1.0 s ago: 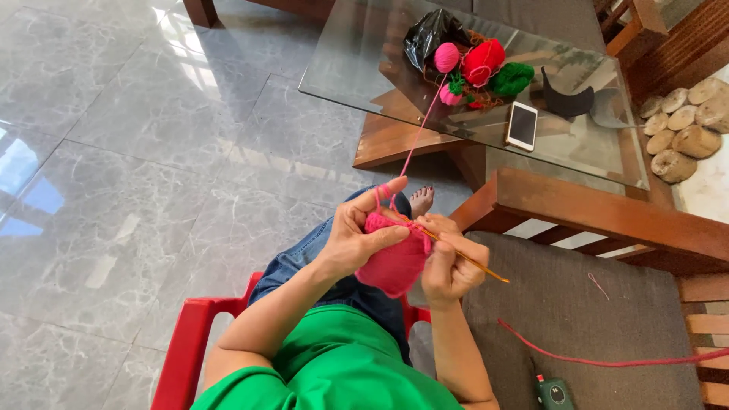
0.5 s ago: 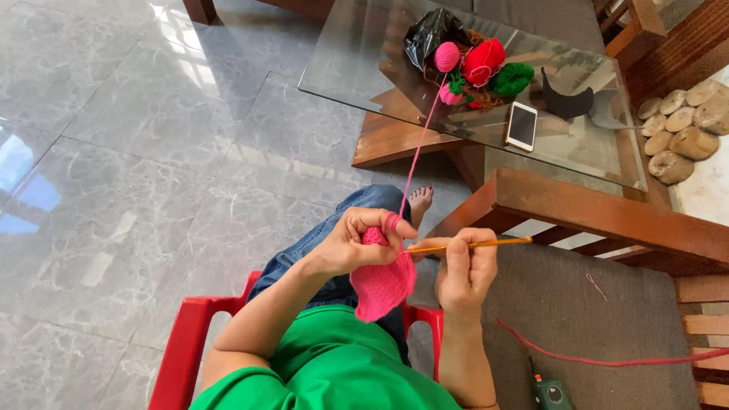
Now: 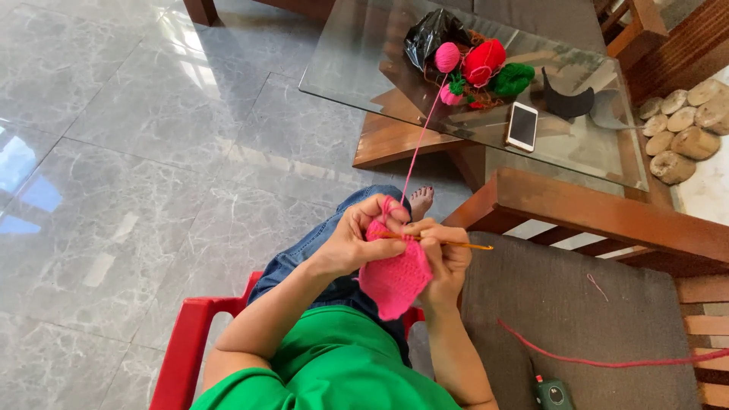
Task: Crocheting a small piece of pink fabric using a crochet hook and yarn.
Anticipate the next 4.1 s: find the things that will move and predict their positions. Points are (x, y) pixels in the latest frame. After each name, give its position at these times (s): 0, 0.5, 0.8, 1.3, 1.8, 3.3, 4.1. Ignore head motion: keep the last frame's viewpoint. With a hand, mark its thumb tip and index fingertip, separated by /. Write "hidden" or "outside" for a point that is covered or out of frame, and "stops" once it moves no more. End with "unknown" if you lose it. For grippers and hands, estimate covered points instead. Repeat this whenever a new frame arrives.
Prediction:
pink crocheted fabric piece: (395, 273) (419, 294) (430, 314) (414, 262) (400, 262) (388, 277) (395, 264)
orange crochet hook: (439, 240) (442, 255) (456, 270) (441, 229) (441, 247) (470, 272) (434, 248)
pink yarn strand: (411, 169) (374, 164) (383, 172) (403, 164) (401, 163) (401, 156) (395, 164)
left hand: (405, 247)/(403, 217) (393, 212)/(400, 193) (372, 232)/(356, 242) (421, 251)/(369, 158) (415, 239)/(357, 162) (408, 251)/(402, 183) (410, 238)/(356, 164)
right hand: (426, 234)/(428, 239) (442, 251)/(438, 256) (462, 265)/(454, 270) (439, 225)/(436, 228) (424, 241)/(429, 238) (459, 264)/(452, 263) (418, 244)/(425, 240)

